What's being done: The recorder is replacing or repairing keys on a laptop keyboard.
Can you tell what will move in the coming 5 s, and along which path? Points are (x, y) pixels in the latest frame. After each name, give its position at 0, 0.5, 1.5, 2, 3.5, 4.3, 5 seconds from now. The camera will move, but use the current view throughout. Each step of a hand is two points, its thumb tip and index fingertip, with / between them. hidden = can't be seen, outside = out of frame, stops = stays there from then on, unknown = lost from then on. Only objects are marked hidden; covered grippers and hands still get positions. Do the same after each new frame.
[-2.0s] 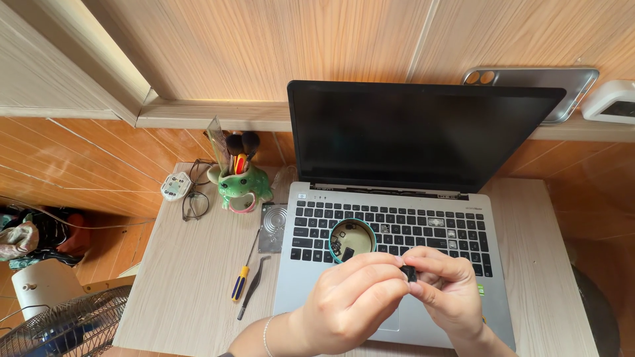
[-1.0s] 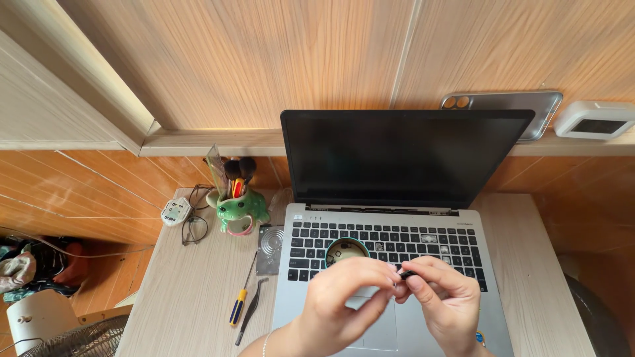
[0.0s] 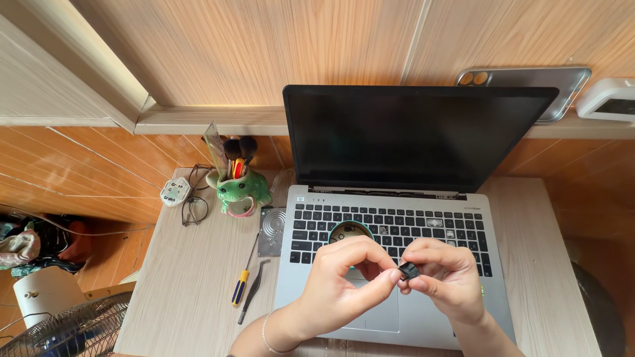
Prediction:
left hand: (395, 276)/(390, 273) (399, 279)/(391, 275) (400, 271)/(394, 265) (401, 275)/(392, 271) (406, 276)/(409, 265) (401, 269)/(396, 273) (402, 269)/(397, 273)
right hand: (417, 285)/(409, 261) (409, 286)/(405, 260) (411, 278)/(407, 256) (412, 279)/(408, 268) (423, 280)/(424, 282) (421, 275)/(412, 280) (428, 276)/(412, 278)

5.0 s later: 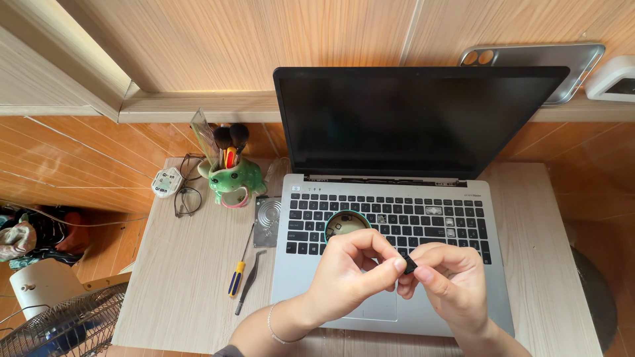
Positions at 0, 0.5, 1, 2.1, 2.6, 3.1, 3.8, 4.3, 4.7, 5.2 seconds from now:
black keycap: (410, 265) (417, 268) (420, 272) (418, 264) (417, 263) (423, 252) (413, 245) (422, 253) (427, 261) (425, 267)
left hand: (399, 264)/(394, 268) (390, 250)/(403, 256) (394, 264)/(406, 255) (408, 265)/(412, 265) (411, 267)/(408, 266) (418, 267)/(413, 246) (402, 258)/(410, 248) (394, 259)/(401, 247) (395, 270)/(396, 258) (398, 275)/(403, 259)
right hand: (426, 269)/(409, 272) (433, 270)/(428, 282) (434, 273)/(433, 283) (420, 271)/(424, 277) (424, 268)/(428, 272) (430, 260)/(431, 263) (417, 260)/(420, 236) (436, 265)/(425, 242) (446, 270)/(428, 247) (441, 276)/(428, 253)

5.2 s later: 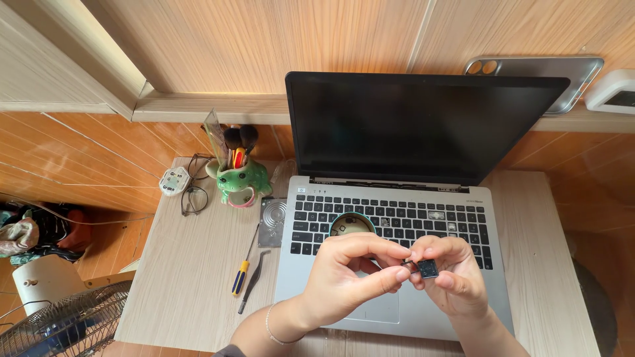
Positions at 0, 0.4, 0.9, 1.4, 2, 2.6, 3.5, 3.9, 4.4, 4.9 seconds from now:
black keycap: (428, 269) (428, 272) (425, 269) (426, 270) (426, 276) (433, 275) (429, 281) (423, 277) (419, 277) (414, 276)
small black key hinge clip: (407, 262) (409, 262) (407, 255) (393, 251) (410, 258) (403, 257) (397, 268) (410, 280) hidden hidden
left hand: (403, 274)/(407, 259) (400, 269)/(402, 256) (397, 261)/(398, 250) (385, 255)/(384, 253) (400, 265)/(401, 265) (388, 249)/(392, 258) (385, 267)/(389, 266) (400, 285)/(403, 275) stops
right hand: (444, 278)/(431, 255) (445, 282)/(430, 259) (444, 279)/(429, 256) (443, 280)/(428, 257) (444, 287)/(428, 263) (448, 287)/(435, 263) (444, 291)/(432, 267) (435, 290)/(429, 267) (428, 290)/(423, 266) (424, 290)/(420, 266)

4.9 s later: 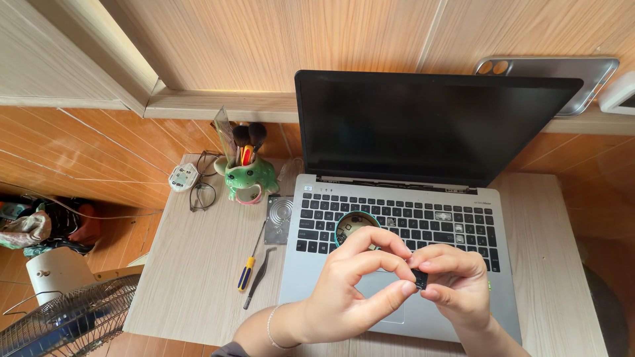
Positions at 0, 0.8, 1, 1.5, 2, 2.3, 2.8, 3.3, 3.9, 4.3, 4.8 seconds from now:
black keycap: (420, 279) (418, 278) (418, 276) (416, 276) (414, 273) (415, 269) (423, 272) (424, 272) (421, 269) (421, 264) (420, 257)
left hand: (410, 289)/(407, 278) (409, 283)/(407, 271) (409, 280)/(405, 268) (410, 278)/(405, 265) (408, 277)/(405, 268) (411, 277)/(406, 265) (411, 273)/(415, 269) (416, 276)/(415, 272) (419, 273)/(413, 267) (413, 278)/(404, 269) (425, 274)/(421, 264)
right hand: (429, 293)/(426, 268) (426, 293)/(423, 268) (425, 291)/(424, 269) (425, 288)/(420, 270) (421, 284)/(418, 271) (417, 279)/(414, 269) (428, 278)/(423, 273) (426, 280)/(424, 276) (423, 276)/(422, 275) (421, 281)/(419, 278) (430, 260)/(429, 265)

